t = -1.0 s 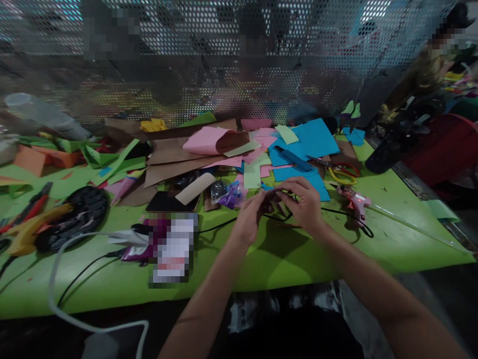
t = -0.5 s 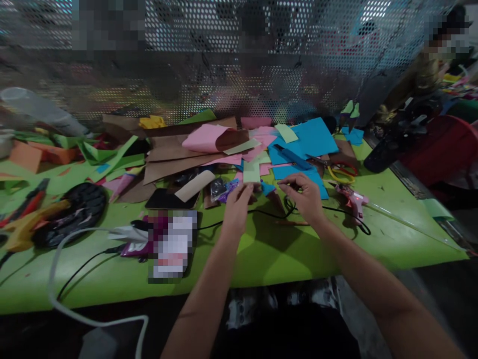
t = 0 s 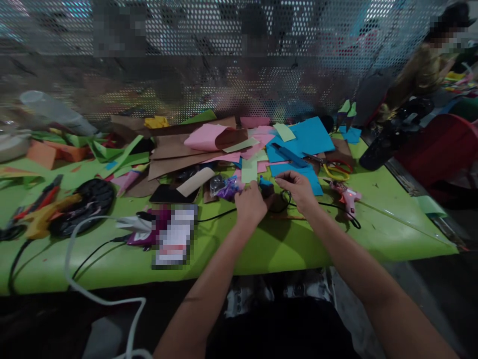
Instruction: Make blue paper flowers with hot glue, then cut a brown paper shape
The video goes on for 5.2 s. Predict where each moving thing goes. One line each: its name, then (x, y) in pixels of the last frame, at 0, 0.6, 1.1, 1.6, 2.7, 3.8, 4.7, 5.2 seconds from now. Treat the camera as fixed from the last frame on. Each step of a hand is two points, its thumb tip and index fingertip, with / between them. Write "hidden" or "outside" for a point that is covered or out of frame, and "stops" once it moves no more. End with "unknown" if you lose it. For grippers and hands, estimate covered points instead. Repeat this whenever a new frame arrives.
blue paper flower in brown wrap: (264, 186) (266, 185) (265, 176) (267, 176) stops
left hand: (273, 193)/(257, 187) (266, 194)/(253, 174) (269, 187)/(265, 181) (273, 191)/(266, 189) (270, 181)/(272, 186) (267, 180)/(268, 191) stops
right hand: (275, 179)/(278, 178) (274, 178)/(277, 180) (273, 180)/(275, 180) (271, 183)/(268, 183) (274, 183)/(270, 186) (271, 184)/(276, 180) (272, 183)/(278, 177) (275, 181)/(280, 176)

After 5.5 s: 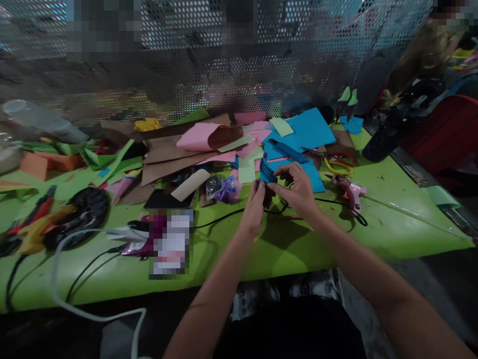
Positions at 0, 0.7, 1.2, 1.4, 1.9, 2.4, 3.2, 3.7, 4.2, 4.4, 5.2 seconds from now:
blue paper flower in brown wrap: (266, 178) (266, 176) (253, 172) (254, 172) (255, 171) (255, 170) (251, 170) stops
left hand: (264, 180)/(266, 189) (271, 186)/(270, 189) (264, 183)/(260, 180) (266, 185)/(260, 179) (263, 189)/(260, 178) (260, 189)/(258, 176) (258, 180)/(260, 176) (253, 179)/(260, 178) (251, 178)/(258, 177) stops
right hand: (270, 183)/(276, 177) (274, 178)/(279, 176) (261, 200)/(255, 190) (258, 204)/(254, 193) (255, 207)/(255, 194) (255, 207)/(256, 195) stops

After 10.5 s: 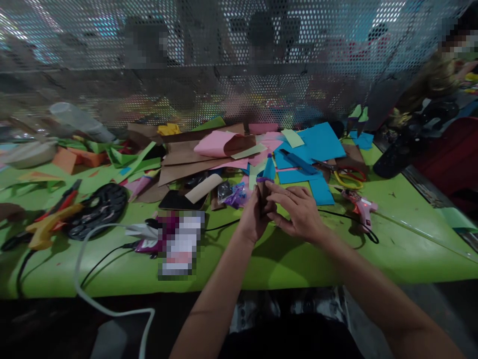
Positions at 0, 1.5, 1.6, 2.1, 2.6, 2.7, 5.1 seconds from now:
right hand: (269, 212)/(268, 202) (275, 204)/(270, 197) (275, 204)/(269, 198) (273, 206)/(267, 198) (272, 207)/(266, 196) (272, 207)/(265, 196) (269, 211)/(263, 199)

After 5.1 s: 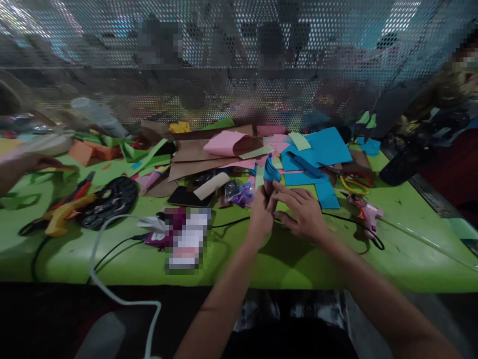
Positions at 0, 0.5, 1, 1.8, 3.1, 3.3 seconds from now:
blue paper flower in brown wrap: (270, 179) (272, 177) (272, 179) (274, 183) (285, 185) (287, 184)
right hand: (276, 211)/(270, 198) (275, 212)/(269, 196) (276, 210)/(271, 195) (276, 210)/(273, 194) (299, 187)/(292, 182) (300, 186)/(293, 182)

